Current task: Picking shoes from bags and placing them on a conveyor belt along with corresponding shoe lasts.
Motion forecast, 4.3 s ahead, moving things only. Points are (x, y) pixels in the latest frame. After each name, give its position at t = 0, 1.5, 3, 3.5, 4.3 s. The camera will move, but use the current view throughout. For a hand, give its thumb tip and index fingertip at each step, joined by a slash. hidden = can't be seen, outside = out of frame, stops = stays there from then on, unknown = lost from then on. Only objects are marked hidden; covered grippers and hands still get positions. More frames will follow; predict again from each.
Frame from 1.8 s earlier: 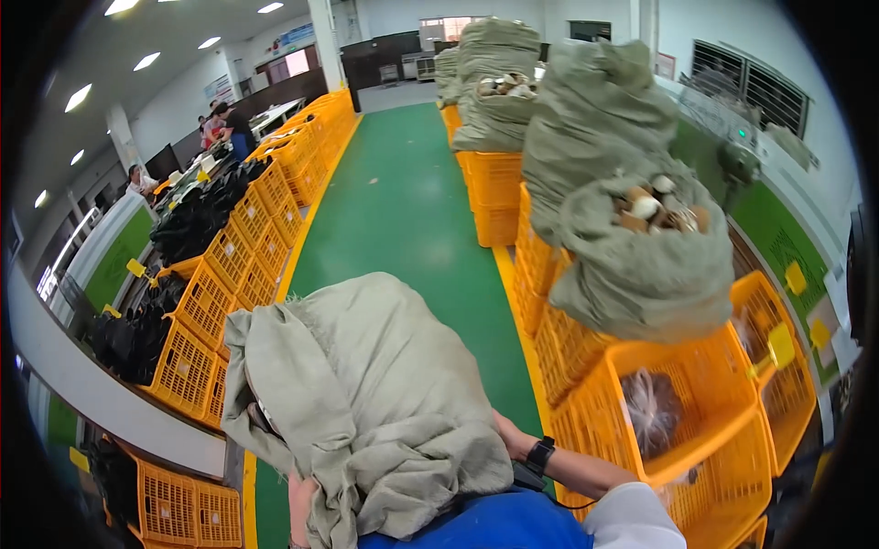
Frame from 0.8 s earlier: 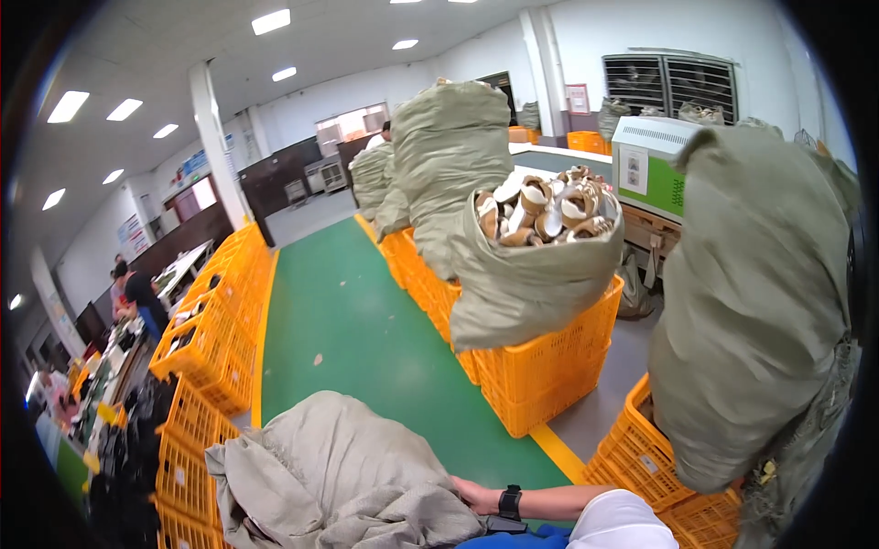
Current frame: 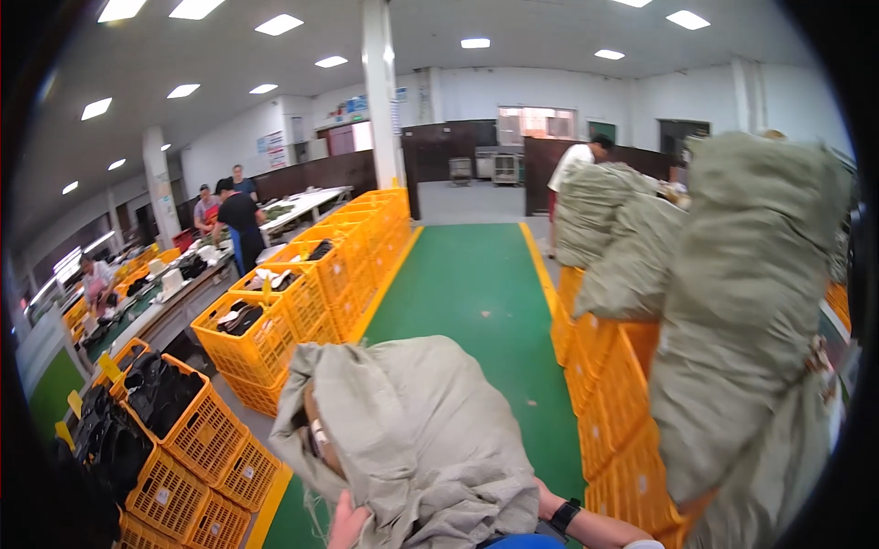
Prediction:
grey-green woven sack of shoes: (409, 442) (491, 208) (631, 185) (681, 208) (705, 247)
left hand: (360, 507)/(356, 482) (468, 217)/(469, 216) (619, 179)/(624, 177) (664, 190)/(669, 190) (706, 235)/(711, 239)
right hand: (515, 466)/(496, 469) (517, 240)/(513, 245) (636, 230)/(636, 233) (662, 261)/(663, 265) (686, 280)/(686, 284)

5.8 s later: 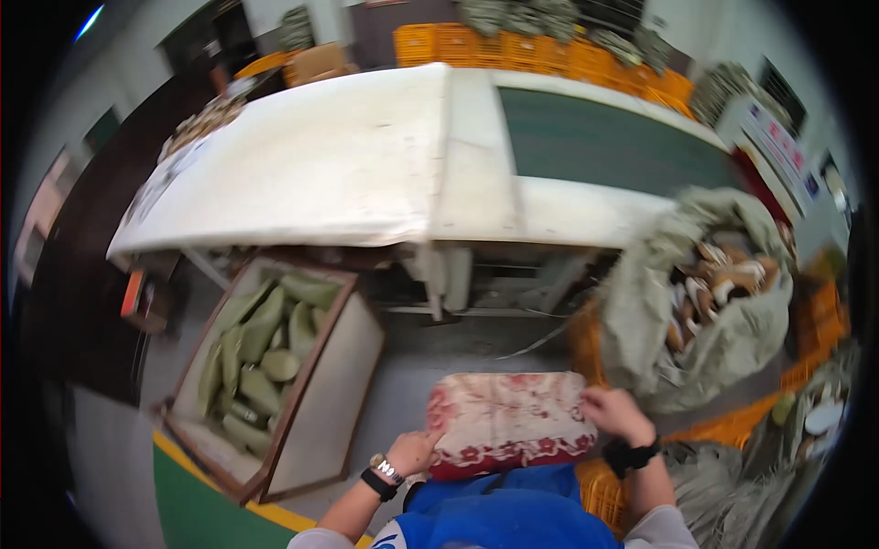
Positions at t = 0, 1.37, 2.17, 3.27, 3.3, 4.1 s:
red floral cushioned stool: (508, 423) (535, 407) (535, 407) hidden hidden hidden
brown and white sneaker: hidden hidden (684, 314) (631, 158) (617, 165) (622, 167)
right hand: (589, 410)/(587, 399) (500, 343)/(502, 337) (675, 363)/(687, 357) (642, 197)/(649, 188) (648, 200)/(656, 194) (738, 251)/(736, 235)

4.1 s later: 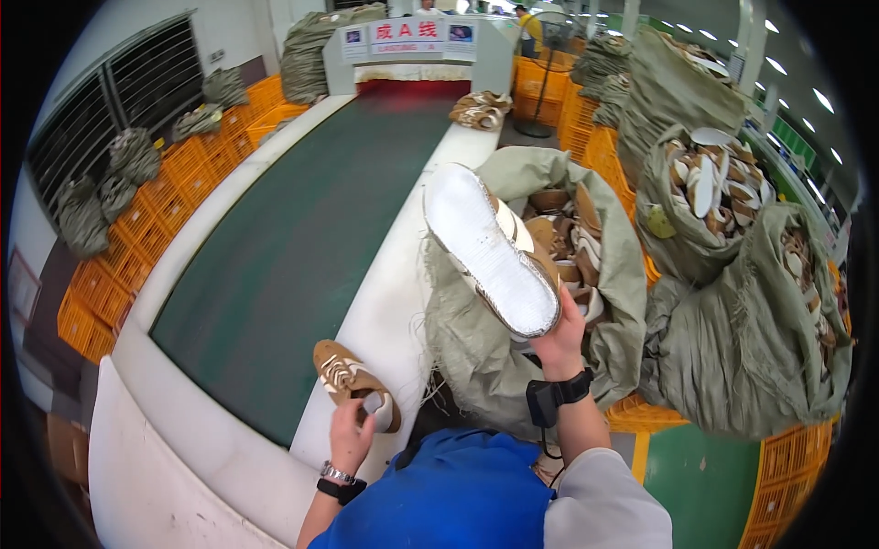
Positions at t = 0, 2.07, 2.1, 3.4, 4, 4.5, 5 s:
brown and white sneaker: (357, 386) (331, 415) stops
brown and white sneaker: (494, 250) (358, 377) stops
brown and white sneaker: hidden (569, 257) (573, 258) (310, 459) (296, 457) (279, 490) (297, 488)
left hand: (373, 420)/(358, 402) (351, 451)/(343, 443) (357, 448)/(348, 438) (297, 467)/(317, 439) (310, 466)/(323, 437) (277, 521)/(283, 500) (276, 500)/(260, 499)
right hand: (561, 285)/(537, 266) (603, 280)/(602, 257) (602, 275)/(603, 253) (365, 465)/(322, 433) (331, 443)/(311, 432) (399, 374)/(388, 359) (560, 324)/(569, 301)

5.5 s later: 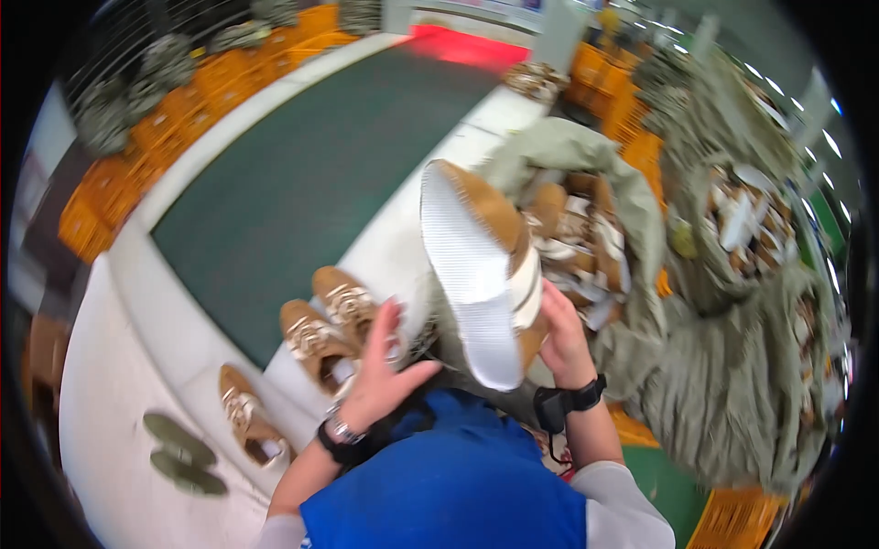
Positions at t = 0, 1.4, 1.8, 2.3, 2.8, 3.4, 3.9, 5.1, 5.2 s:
brown and white sneaker: (319, 346) (352, 307) stops
brown and white sneaker: (254, 417) (242, 409) (263, 398) (274, 390) (274, 390) (274, 390) hidden (236, 403) (231, 394)
brown and white sneaker: (483, 272) (299, 356) (299, 356) (299, 356) (299, 356) (299, 356) (299, 356) (299, 356) (261, 368)
brown and white sneaker: hidden hidden hidden (544, 307) (595, 281) (410, 303) (254, 374) (223, 445) (223, 445)
brown and white sneaker: hidden hidden hidden hidden hidden (569, 324) (569, 324) (589, 314) (581, 294)
left hand: (425, 366)/(387, 306) (302, 413)/(260, 400) (304, 415)/(269, 397) (267, 404)/(246, 379) (362, 360)/(355, 326) (403, 348)/(397, 312) (261, 410)/(246, 384) (283, 424)/(262, 398) (290, 409)/(266, 376)
right hand: (530, 304)/(516, 278) (395, 344)/(390, 329) (532, 229)/(533, 217) (508, 327)/(518, 300) (648, 271)/(634, 283) (439, 318)/(440, 259) (355, 338)/(331, 305) (636, 293)/(649, 270) (641, 267)/(653, 238)

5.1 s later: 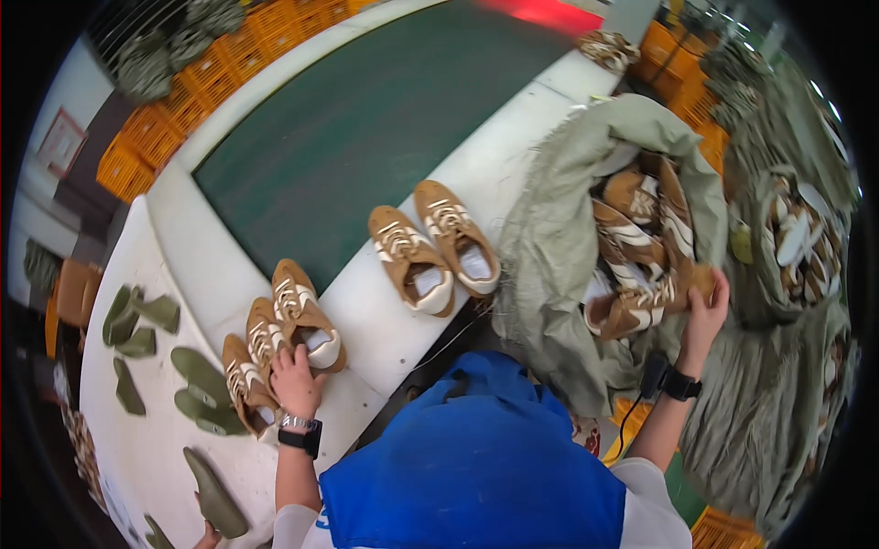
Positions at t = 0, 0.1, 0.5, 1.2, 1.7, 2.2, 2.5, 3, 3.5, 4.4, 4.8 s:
brown and white sneaker: (648, 302) (649, 281) (459, 291) (267, 342) (284, 364) stops
green plastic shoe last: (209, 413) (209, 413) (209, 413) (209, 413) (209, 414) (167, 358) (258, 230) (306, 236) (299, 229) (294, 208) (294, 208)
green plastic shoe last: (157, 312) (157, 312) (157, 312) (157, 312) (157, 312) (157, 312) (157, 312) (157, 312) (153, 318) (232, 246) (246, 170)
left hand: (318, 375)/(300, 347) (329, 361)/(307, 326) (381, 314)/(433, 310) (248, 414)/(236, 404) (221, 410)/(200, 421) (172, 383)/(163, 377) (256, 344)/(233, 318) (217, 367)/(207, 359) (182, 316)/(154, 323) (190, 258)/(208, 255) (275, 279)/(271, 253)
right hand: (696, 289)/(712, 268) (709, 265)/(725, 238) (519, 198)/(512, 162) (298, 358)/(277, 323) (268, 353)/(259, 339) (229, 343)/(227, 325) (269, 237)/(265, 249) (301, 233)/(308, 210) (317, 288)/(312, 268) (283, 207)/(276, 217) (274, 169)/(276, 168)

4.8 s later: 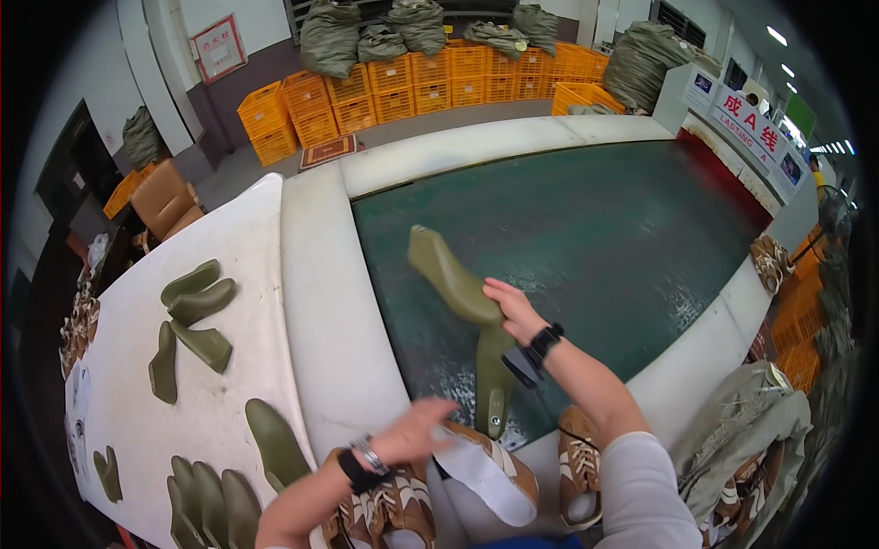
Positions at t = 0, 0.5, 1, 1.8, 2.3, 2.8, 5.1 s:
brown and white sneaker: (578, 467) (578, 467) (578, 467) (578, 467) (578, 467) (578, 467) (475, 321)
brown and white sneaker: (486, 474) (479, 462) (484, 478) (461, 539) outside (438, 364) (460, 225)
green plastic shoe last: (455, 277) (459, 230) (471, 214) stops
left hand: (447, 440)/(453, 407) (471, 461)/(482, 446) (474, 466)/(478, 462) (401, 505)/(407, 513) outside/(434, 516) (310, 432)/(312, 412) outside
right hand: (482, 291)/(480, 282) (469, 276)/(460, 256) (476, 364)/(477, 346) (527, 522)/(499, 488) (551, 447)/(531, 435) (506, 358)/(493, 361) (493, 359)/(494, 332)

